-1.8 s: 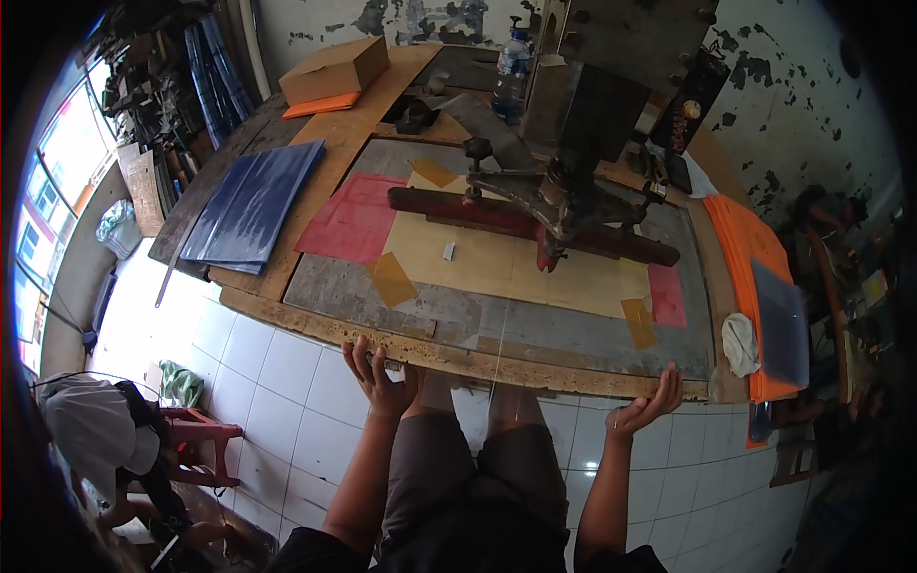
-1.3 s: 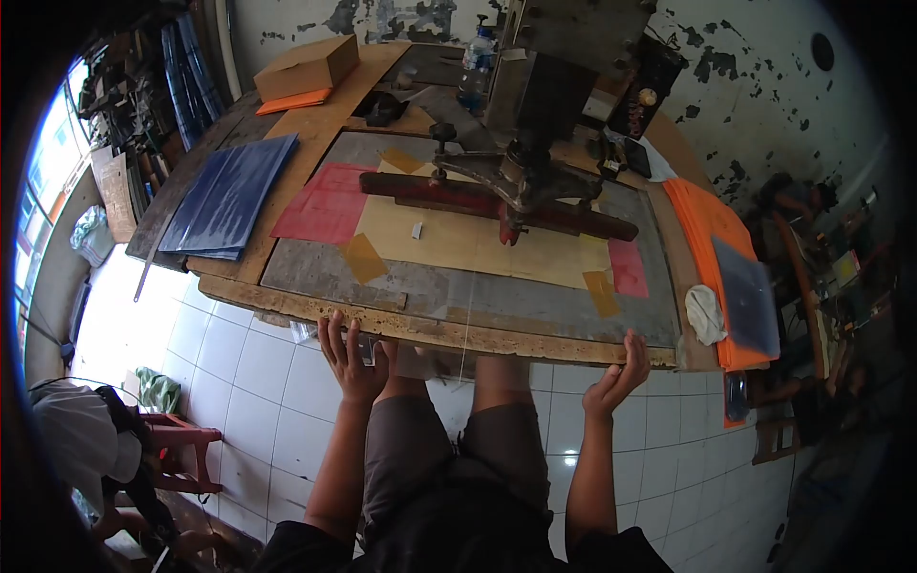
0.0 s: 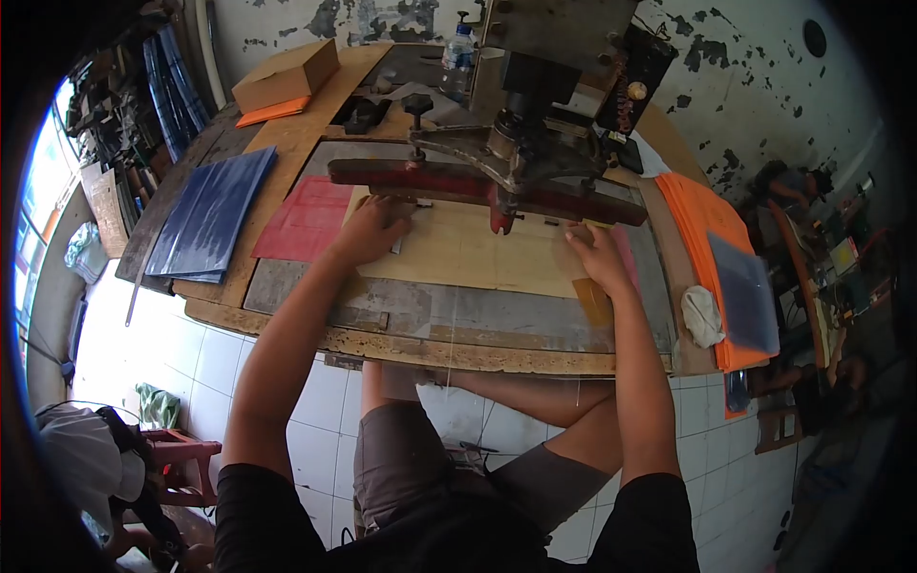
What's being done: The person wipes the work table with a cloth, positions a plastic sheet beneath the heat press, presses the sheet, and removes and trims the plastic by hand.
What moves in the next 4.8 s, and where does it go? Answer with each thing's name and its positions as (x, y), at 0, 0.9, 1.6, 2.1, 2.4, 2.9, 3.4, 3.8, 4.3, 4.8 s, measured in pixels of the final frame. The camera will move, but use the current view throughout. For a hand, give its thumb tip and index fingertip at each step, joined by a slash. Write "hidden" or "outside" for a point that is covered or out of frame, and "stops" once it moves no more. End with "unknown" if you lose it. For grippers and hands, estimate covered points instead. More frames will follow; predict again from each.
clear plastic sheet: (470, 298) (470, 300) (472, 300) (472, 300) (470, 301) (470, 300) (470, 300) (469, 299) (468, 304) (459, 320)
left hand: (405, 223)/(408, 203) (416, 244)/(426, 226) (444, 263)/(454, 239) (442, 274)/(437, 262) (442, 270)/(438, 253) (437, 267)/(439, 252) (436, 266)/(440, 251) (436, 265)/(439, 251) (436, 264)/(439, 252) (354, 264)/(348, 266)
right hand: (569, 235)/(570, 231) (554, 259)/(546, 247) (558, 256)/(553, 250) (544, 274)/(544, 265) (547, 266)/(544, 256) (548, 265)/(546, 253) (549, 264)/(547, 252) (584, 239)/(586, 249) (600, 232)/(597, 251) (608, 271)/(606, 279)

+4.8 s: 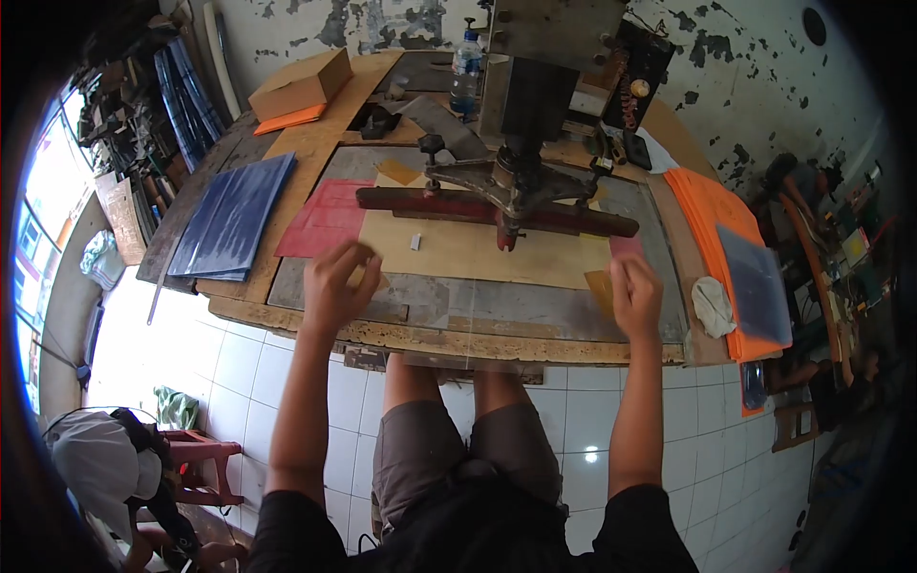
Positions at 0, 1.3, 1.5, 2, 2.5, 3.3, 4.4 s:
clear plastic sheet: (476, 312) (476, 312) (476, 312) (476, 312) (476, 312) (476, 312) (487, 356)
left hand: (375, 259)/(369, 260) (377, 343)/(339, 329) (376, 343)/(338, 329) (378, 343)/(339, 329) (378, 341)/(339, 329) (375, 345)/(342, 329) (356, 404)/(359, 347)
right hand: (616, 261)/(615, 270) (607, 367)/(617, 340) (607, 367)/(616, 340) (607, 367)/(617, 339) (607, 367)/(616, 339) (535, 375)/(536, 352) (563, 440)/(556, 425)

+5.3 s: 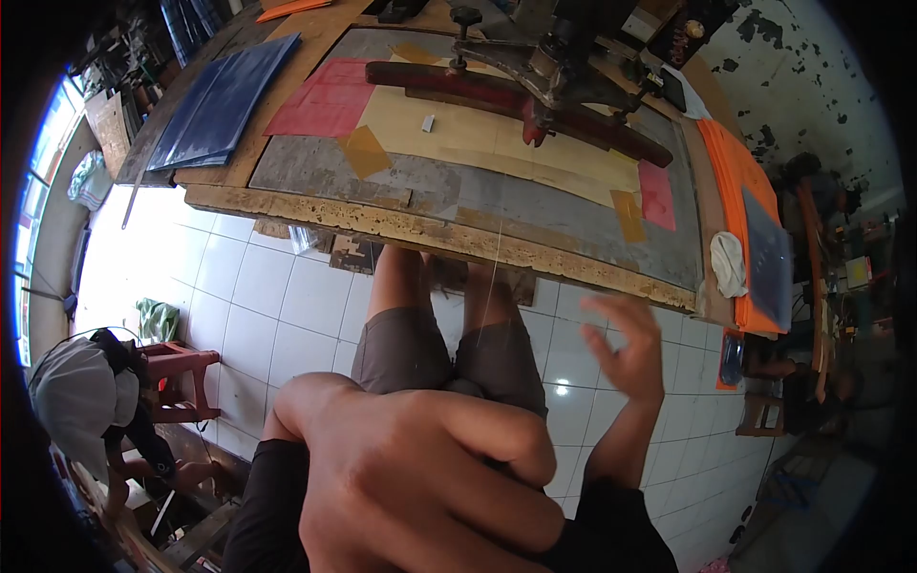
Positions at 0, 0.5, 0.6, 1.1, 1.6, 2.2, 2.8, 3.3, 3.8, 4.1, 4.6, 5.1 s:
clear plastic sheet: (494, 272) (497, 232) (495, 232) (505, 227) (505, 208) (507, 206) (507, 208) (506, 207) (506, 210) (505, 209) (501, 206) (498, 205)
left hand: outside (463, 159)/(470, 123) (462, 164)/(472, 129) (458, 152)/(461, 113) (443, 126)/(441, 88) (442, 126)/(441, 89) (445, 130)/(445, 92) (447, 130)/(444, 92) (446, 130)/(442, 91) (446, 129)/(439, 91) (442, 125)/(437, 89) (438, 122)/(433, 88)
right hand: (583, 330)/(588, 304) (594, 200)/(593, 167) (591, 200)/(593, 171) (623, 176)/(623, 175) (636, 167)/(637, 147) (638, 167)/(640, 150) (639, 167)/(642, 151) (639, 166)/(641, 151) (638, 166)/(641, 151) (637, 167)/(640, 152) (637, 169)/(642, 152) (647, 169)/(645, 153)

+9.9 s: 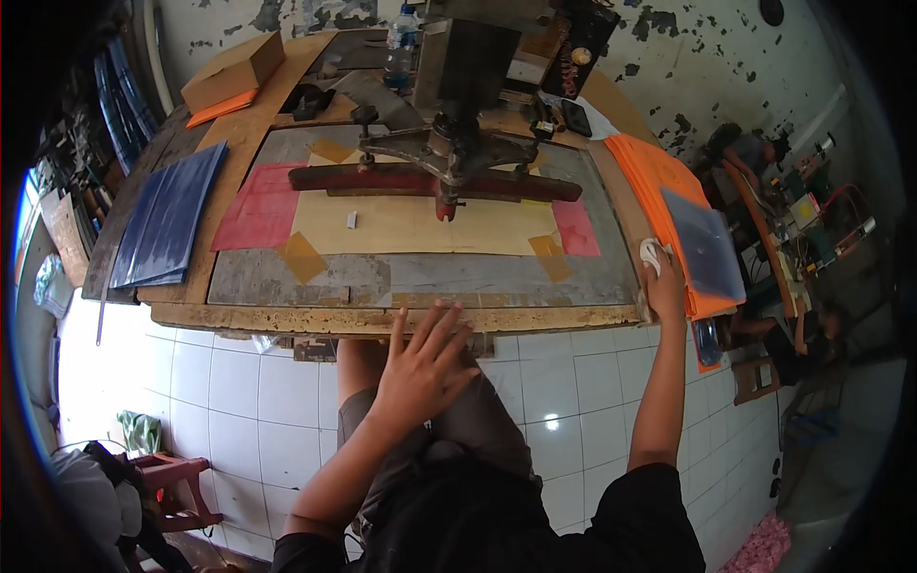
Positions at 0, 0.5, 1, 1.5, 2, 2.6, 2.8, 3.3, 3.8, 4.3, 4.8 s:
clear plastic sheet: (494, 322) (492, 319) (493, 320) (495, 322) (499, 322) (498, 320) (499, 320) (501, 317) (501, 315) (502, 305) (501, 304)
white cloth: (653, 259) (534, 270) (512, 263) (487, 283) (540, 299) (557, 303) (597, 295) (583, 302) (585, 295) (559, 256) (512, 256)
left hand: (472, 373)/(468, 328) (498, 380)/(501, 331) (492, 387)/(503, 332) (492, 386)/(500, 335) (494, 388)/(503, 332) (494, 385)/(501, 330) (509, 380)/(506, 324) (540, 365)/(531, 315) (539, 336)/(527, 290) (483, 311)/(477, 262) (482, 312)/(457, 229)
right hand: (646, 264)/(656, 246) (545, 299)/(529, 270) (518, 292)/(492, 268) (500, 307)/(471, 288) (535, 336)/(515, 306) (543, 337)/(534, 307) (581, 318)/(579, 288) (569, 333)/(565, 304) (567, 316)/(568, 285) (550, 281)/(540, 252) (510, 288)/(490, 264)

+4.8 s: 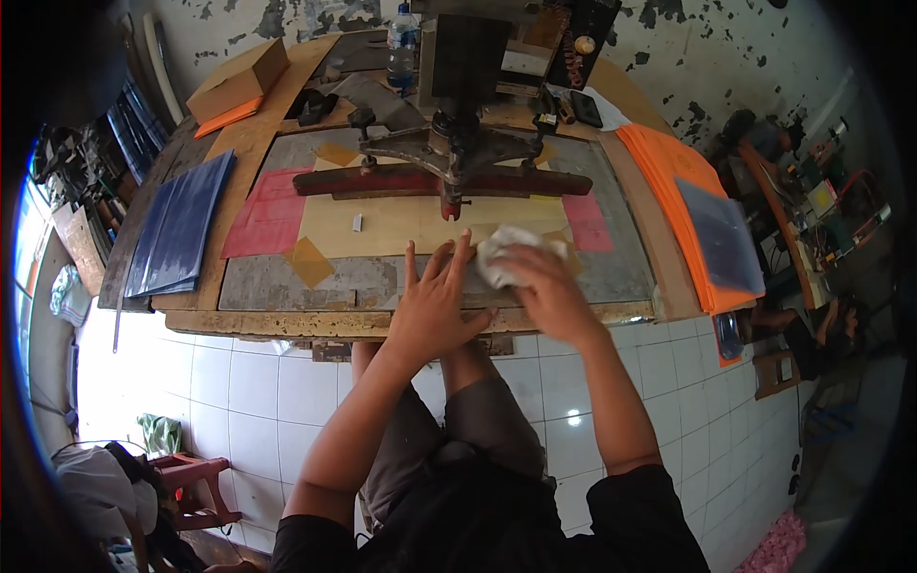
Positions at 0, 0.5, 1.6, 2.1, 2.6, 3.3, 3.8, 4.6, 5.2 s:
clear plastic sheet: (509, 304) (510, 294) (510, 294) (509, 293) (510, 295) (509, 294) (513, 293) (513, 297) (491, 297)
white cloth: (516, 255) (624, 255) (612, 294) (550, 321) (559, 318) (547, 323) (529, 222) (660, 263) (672, 265)
left hand: (490, 313)/(461, 229) (490, 316)/(474, 248) (495, 308)/(493, 266) (488, 302)/(495, 269) (488, 304)/(495, 270) (490, 303)/(493, 269) (490, 305)/(494, 268) (485, 314)/(490, 276) (427, 323)/(432, 280)
right hand: (519, 287)/(497, 263) (617, 274)/(615, 246) (600, 316)/(604, 290) (544, 355)/(531, 345) (556, 352)/(541, 332) (546, 357)/(529, 335) (526, 228)/(514, 214) (661, 275)/(659, 245) (571, 261)/(571, 240)

